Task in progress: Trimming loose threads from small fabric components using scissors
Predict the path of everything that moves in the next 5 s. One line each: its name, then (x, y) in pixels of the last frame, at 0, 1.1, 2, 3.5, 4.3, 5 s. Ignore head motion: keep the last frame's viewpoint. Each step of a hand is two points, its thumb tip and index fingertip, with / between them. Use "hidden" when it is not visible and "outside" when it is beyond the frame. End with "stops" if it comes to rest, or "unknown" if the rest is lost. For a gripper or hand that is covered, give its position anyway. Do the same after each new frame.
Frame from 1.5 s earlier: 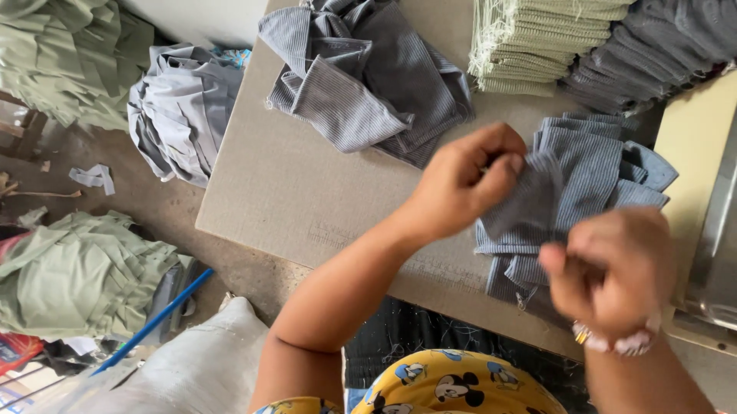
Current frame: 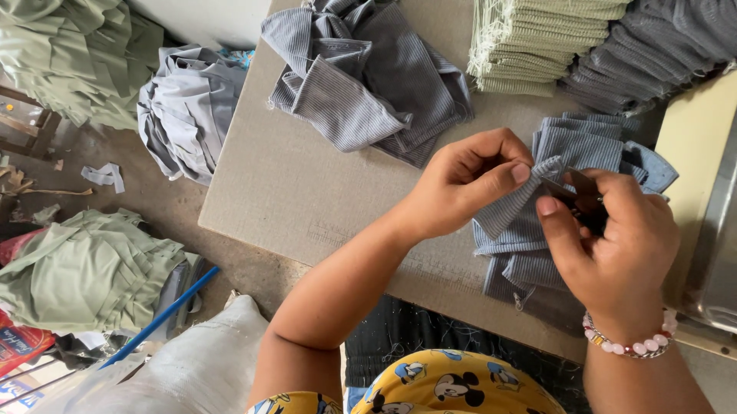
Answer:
blue-grey ribbed fabric piece: (518, 198) (528, 197) (530, 197) (525, 179) (533, 180) (536, 188)
small dark thread snips: (576, 198) (623, 232) (645, 201) (572, 206) (570, 207) (577, 216)
right hand: (543, 197)/(573, 183) (573, 197)/(581, 194) (573, 197)/(590, 170) (539, 201)/(572, 185) (540, 202)/(570, 187) (546, 207)/(573, 194)

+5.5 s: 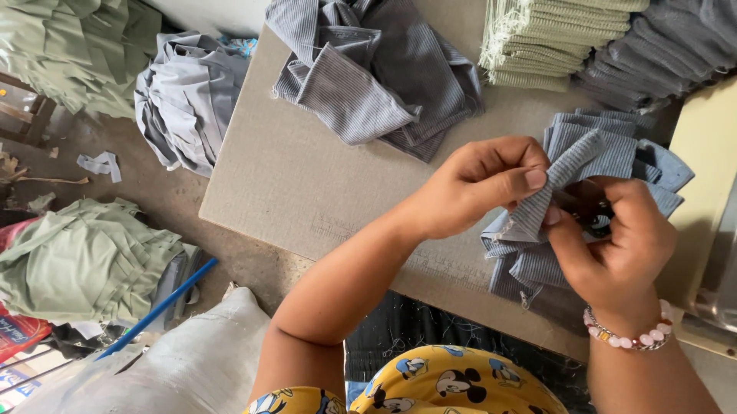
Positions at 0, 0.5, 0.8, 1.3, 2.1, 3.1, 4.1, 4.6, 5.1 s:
blue-grey ribbed fabric piece: (553, 190) (556, 199) (602, 244) (518, 245) (546, 207) (530, 200) (537, 191) stops
small dark thread snips: (590, 214) (586, 222) (620, 301) (605, 211) (587, 220) (601, 234) (586, 233) (581, 227) (580, 228)
left hand: (542, 175)/(529, 192) (543, 186)/(535, 199) (527, 176)/(532, 177) (544, 204)/(509, 197) (546, 185)/(539, 194) (534, 178)/(521, 192) (542, 182)/(514, 193) stops
right hand: (557, 205)/(581, 193) (555, 223)/(589, 205) (569, 228)/(602, 261) (570, 196)/(597, 189) (560, 211)/(585, 208) (554, 222)/(589, 214) (544, 223)/(589, 211) stops

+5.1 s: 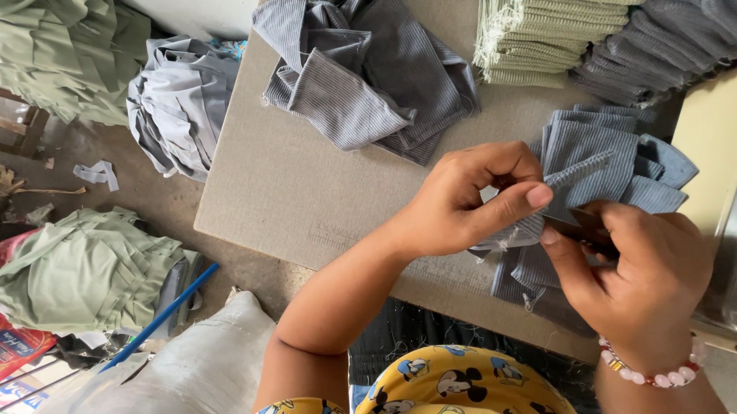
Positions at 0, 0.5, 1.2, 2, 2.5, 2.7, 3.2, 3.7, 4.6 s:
blue-grey ribbed fabric piece: (541, 205) (543, 209) (540, 205) (540, 206) (546, 206) (550, 207) (547, 210) (561, 195) (580, 197)
small dark thread snips: (585, 232) (586, 230) (587, 231) (581, 228) (581, 227) (582, 226) (586, 233) (600, 222) (599, 228)
left hand: (545, 191)/(513, 202) (550, 192)/(531, 203) (549, 186)/(524, 194) (551, 186)/(527, 196) (554, 187)/(538, 200) (554, 186)/(537, 202) (549, 189)/(535, 202) (541, 185)/(536, 207) (534, 197)/(538, 197)
right hand: (548, 224)/(591, 211) (547, 225)/(584, 211) (546, 228)/(589, 211) (549, 224)/(586, 211) (550, 221)/(583, 214) (546, 222)/(582, 211) (550, 221)/(575, 230) (559, 216)/(593, 205) (554, 229)/(587, 212)

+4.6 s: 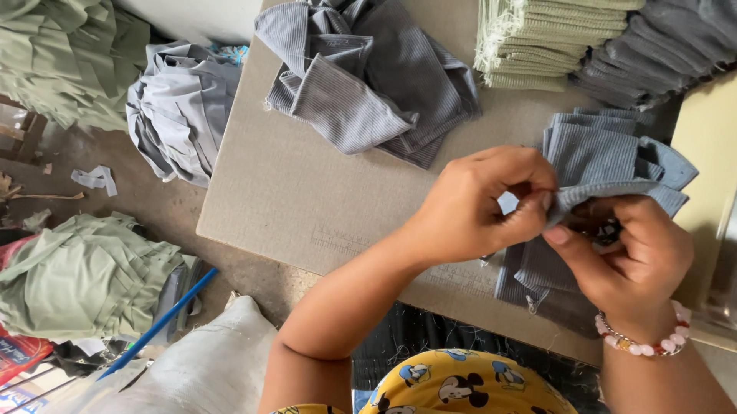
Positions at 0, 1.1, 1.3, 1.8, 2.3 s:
blue-grey ribbed fabric piece: (582, 198) (526, 186) (551, 203) (567, 212) (573, 220)
small dark thread snips: (601, 229) (614, 316) (663, 204) (659, 202) (718, 204)
left hand: (537, 199)/(542, 199) (522, 152)/(520, 161) (551, 173)/(539, 188) (566, 201)/(555, 190) (567, 200)/(560, 205)
right hand: (556, 230)/(589, 213) (561, 277)/(593, 258) (593, 200)/(611, 175) (610, 189)/(606, 197) (650, 197)/(649, 208)

